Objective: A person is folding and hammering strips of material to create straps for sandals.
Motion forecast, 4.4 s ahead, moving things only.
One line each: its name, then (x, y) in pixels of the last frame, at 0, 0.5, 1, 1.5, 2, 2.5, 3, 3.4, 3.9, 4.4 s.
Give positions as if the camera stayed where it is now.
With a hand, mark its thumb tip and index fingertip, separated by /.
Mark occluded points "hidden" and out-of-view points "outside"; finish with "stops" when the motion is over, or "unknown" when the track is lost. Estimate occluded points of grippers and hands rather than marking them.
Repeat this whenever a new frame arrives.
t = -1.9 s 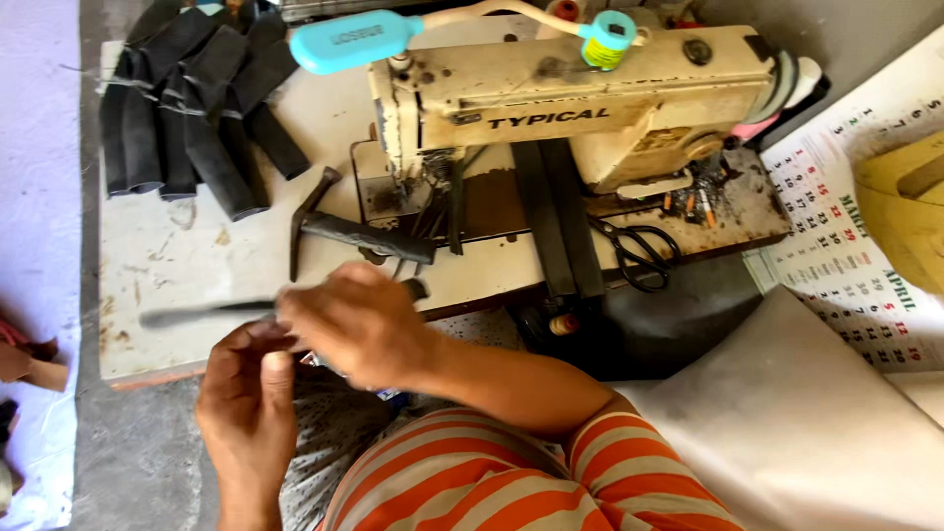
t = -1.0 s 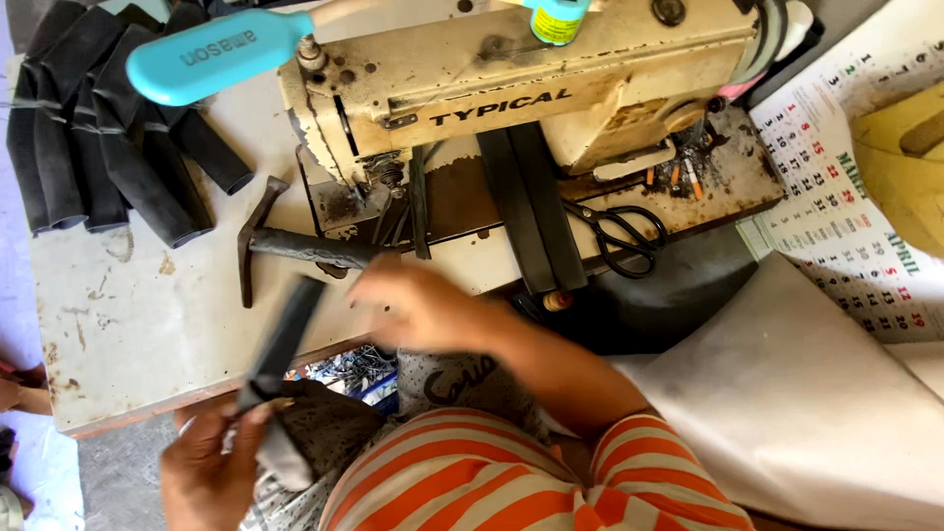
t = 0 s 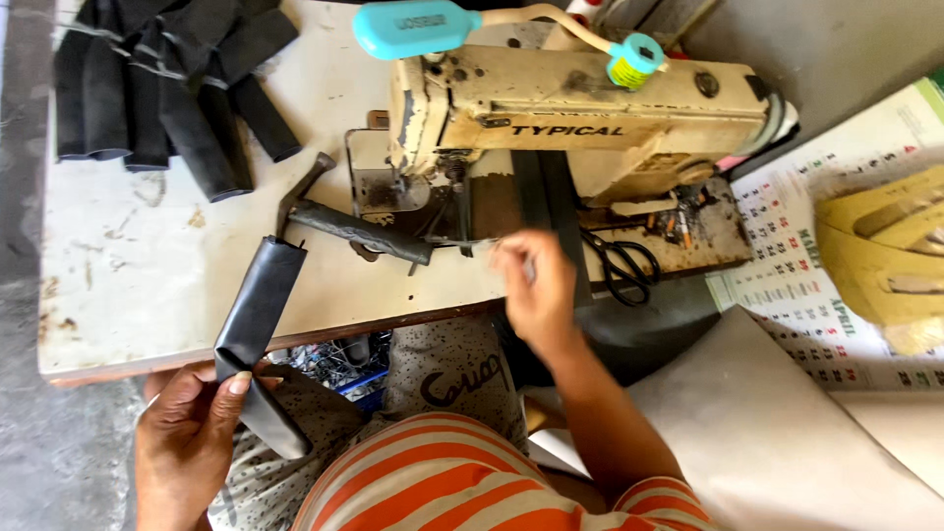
folded black leather strap: (236, 363) (292, 435) (178, 364) (265, 328) (252, 331) (242, 330) (334, 381) (300, 401) (287, 340) (243, 324)
thin gray tie strip: (469, 243) (413, 256) (349, 270) (270, 342) (249, 343) (250, 343) (304, 360) (299, 330) (279, 343) (257, 338)
left hand: (243, 382)/(250, 370) (268, 442)/(295, 414) (190, 385)/(200, 375) (278, 340)/(286, 344) (256, 332)/(269, 349) (240, 326)/(254, 340) (311, 380)/(309, 378) (305, 352)/(311, 346) (275, 340)/(278, 336) (229, 325)/(234, 329)
right hand: (499, 253)/(495, 246) (335, 376)/(331, 362) (413, 278)/(415, 283) (297, 336)/(295, 335) (298, 339)/(299, 341) (302, 349)/(297, 356) (303, 334)/(304, 334) (290, 332)/(303, 343) (291, 370)/(273, 372) (328, 374)/(318, 385)

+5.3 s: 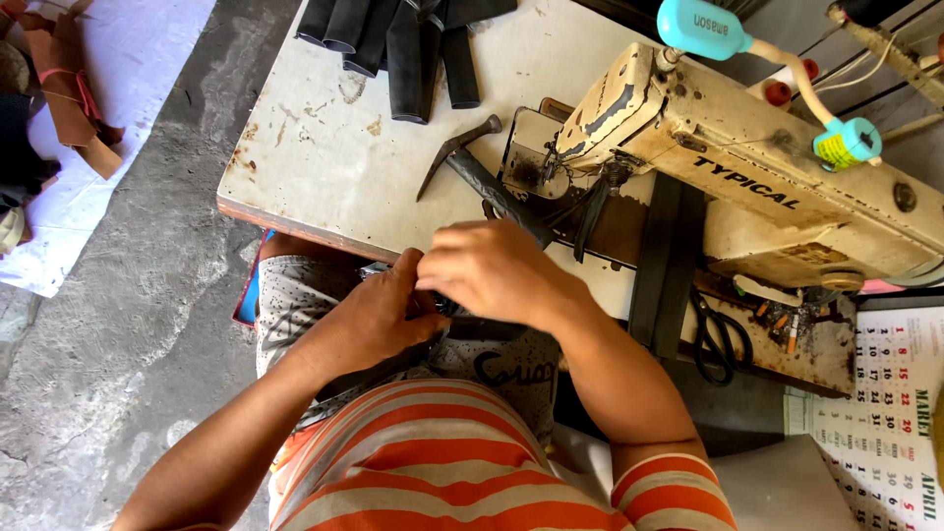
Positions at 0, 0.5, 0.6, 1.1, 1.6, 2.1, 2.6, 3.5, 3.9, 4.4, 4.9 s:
folded black leather strap: (437, 322) (425, 267) (425, 265) (434, 294) (406, 238) (397, 247) (391, 245) (394, 235) stops
thin gray tie strip: (419, 258) (425, 265) (423, 265) (423, 292) (406, 240) (395, 246) (390, 245) (393, 232) (388, 235) (392, 221) (384, 225)
left hand: (436, 319)/(429, 290) (410, 271)/(412, 248) (408, 265)/(415, 246) (414, 291)/(432, 279) (390, 240)/(397, 228) (390, 247)/(384, 235) (398, 254)/(385, 246) (404, 242)/(392, 232) (388, 243)/(378, 243) (368, 237)/(368, 243) (368, 232)/(378, 232)
right hand: (420, 282)/(424, 282) (459, 297)/(449, 296) (455, 308)/(444, 305) (460, 299)/(454, 301) (421, 244)/(418, 246) (408, 240)/(408, 245) (406, 240)/(402, 242) (411, 237)/(397, 231) (409, 256)/(405, 257) (408, 253)/(402, 243) (389, 231)/(386, 219)

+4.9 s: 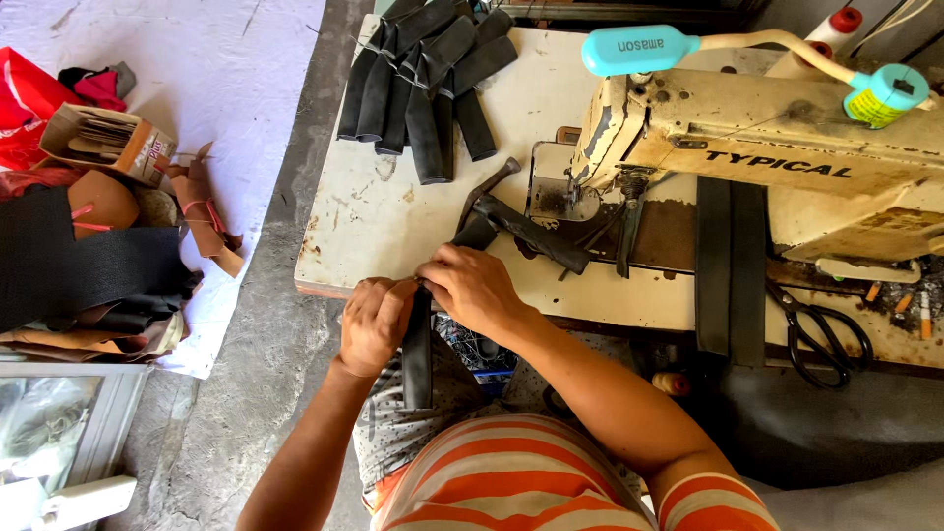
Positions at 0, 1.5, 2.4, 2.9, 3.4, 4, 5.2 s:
left hand: (407, 287)/(415, 286) (394, 288)/(395, 296) (411, 272)/(417, 271) (414, 272)/(424, 268) (412, 270)/(418, 267) (415, 272)/(416, 270) (407, 279)/(411, 280)
right hand: (426, 283)/(422, 273) (421, 324)/(405, 309) (421, 295)/(421, 288) (432, 270)/(437, 274) (435, 270)/(430, 265) (431, 283)/(437, 277) (449, 259)/(452, 265)

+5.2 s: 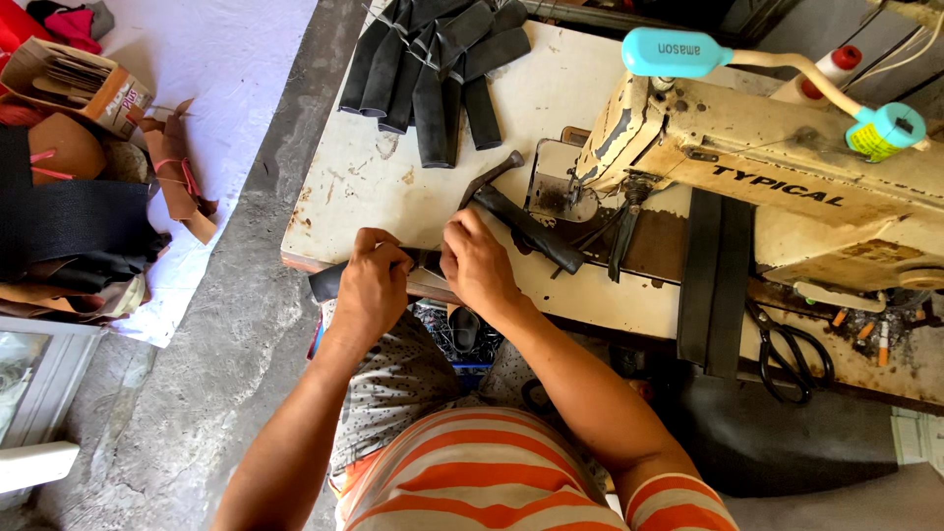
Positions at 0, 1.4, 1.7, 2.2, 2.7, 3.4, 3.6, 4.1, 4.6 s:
folded black leather strap: (420, 261) (424, 287) (423, 311) (438, 372) (411, 355) (411, 377) (412, 351) (403, 294) (382, 267)
thin gray tie strip: (425, 265) (427, 280) (421, 305) (438, 372) (418, 349) hidden hidden hidden (377, 266)
left hand: (400, 264)/(404, 264) (419, 287)/(430, 278) (412, 329)/(423, 311) (417, 380)/(414, 367) (420, 376)/(415, 350) (398, 385)/(409, 367) (402, 365)/(409, 344) (389, 296)/(390, 291) (373, 273)/(371, 260)
right hand: (448, 247)/(450, 254) (439, 281)/(440, 288) (460, 304)/(462, 312) (452, 374)/(454, 385) (437, 384)/(426, 363) (427, 390)/(423, 353) (428, 352)/(422, 337) (430, 289)/(429, 286) (424, 275)/(417, 259)

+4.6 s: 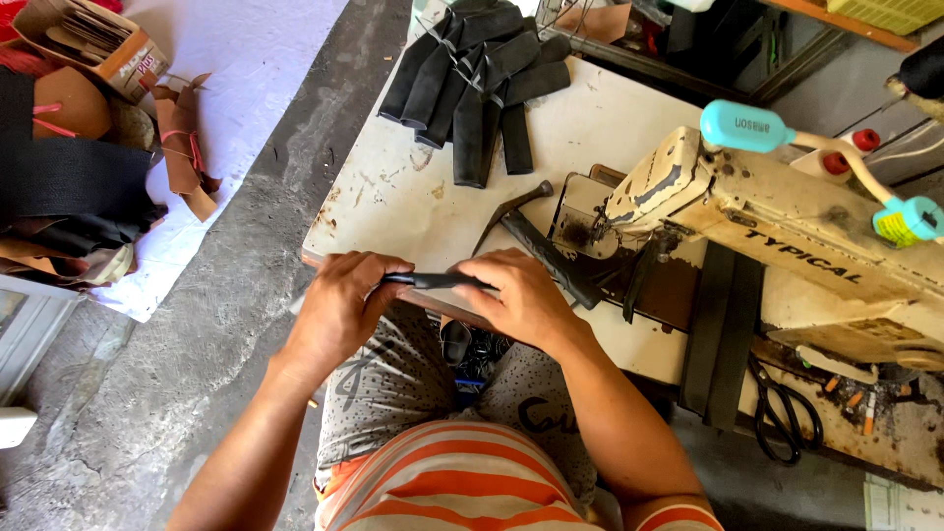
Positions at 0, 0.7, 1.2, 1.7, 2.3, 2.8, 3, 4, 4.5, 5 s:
folded black leather strap: (416, 280) (420, 276) (415, 274) (425, 312) (426, 324) (423, 330) (425, 332) (420, 324) (425, 319) (420, 325)
thin gray tie strip: (411, 279) (398, 245) hidden hidden hidden hidden hidden hidden hidden hidden
left hand: (406, 285)/(407, 272) (397, 258)/(394, 243) (416, 282)/(414, 269) (414, 305)/(430, 292) (413, 324)/(429, 306) (414, 331)/(420, 298) (420, 347)/(415, 309) (408, 331)/(417, 318) (423, 326)/(426, 317) (426, 323)/(426, 311)
right hand: (457, 293)/(451, 276) (452, 317)/(442, 301) (484, 285)/(457, 252) (452, 327)/(474, 281) (446, 322)/(446, 317) (449, 328)/(453, 278) (446, 335)/(426, 298) (472, 327)/(440, 308) (441, 321)/(432, 309) (447, 317)/(438, 306)

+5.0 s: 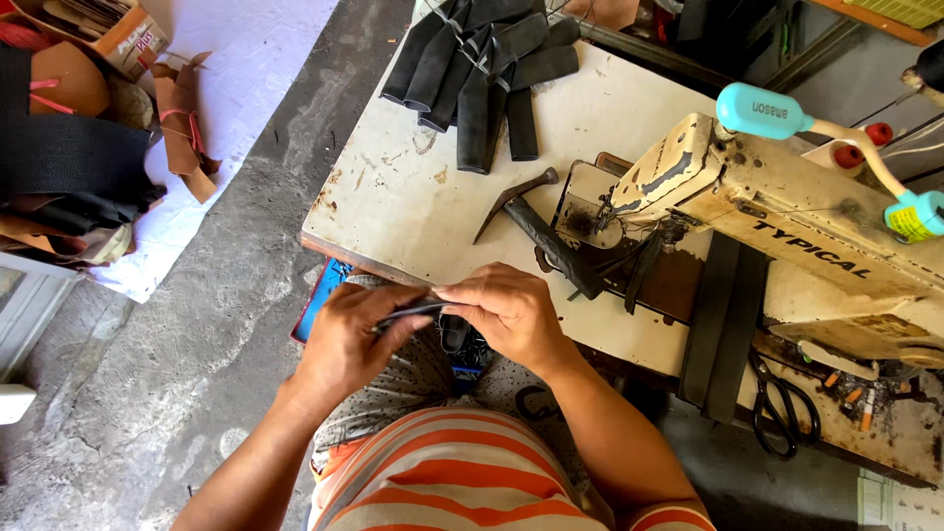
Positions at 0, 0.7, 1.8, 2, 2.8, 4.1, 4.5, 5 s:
folded black leather strap: (417, 308) (402, 296) (431, 283) (437, 283) (458, 303) hidden hidden hidden
flat black leather strip: (706, 319) (706, 319) (706, 319) (706, 319) (706, 319) (728, 343) (562, 323) (466, 284)
left hand: (424, 307)/(424, 294) (414, 313)/(421, 302) (322, 262)/(319, 258) (336, 264)/(321, 247) (434, 305)/(434, 298) (570, 355)/(587, 326) (529, 341)/(538, 343) (440, 314)/(454, 274)
right hand: (446, 301)/(436, 289) (458, 279)/(461, 232) (467, 316)/(450, 300) (471, 316)/(455, 299) (498, 304)/(483, 295) (700, 378)/(704, 372) (578, 388)/(590, 356) (515, 292)/(513, 275)

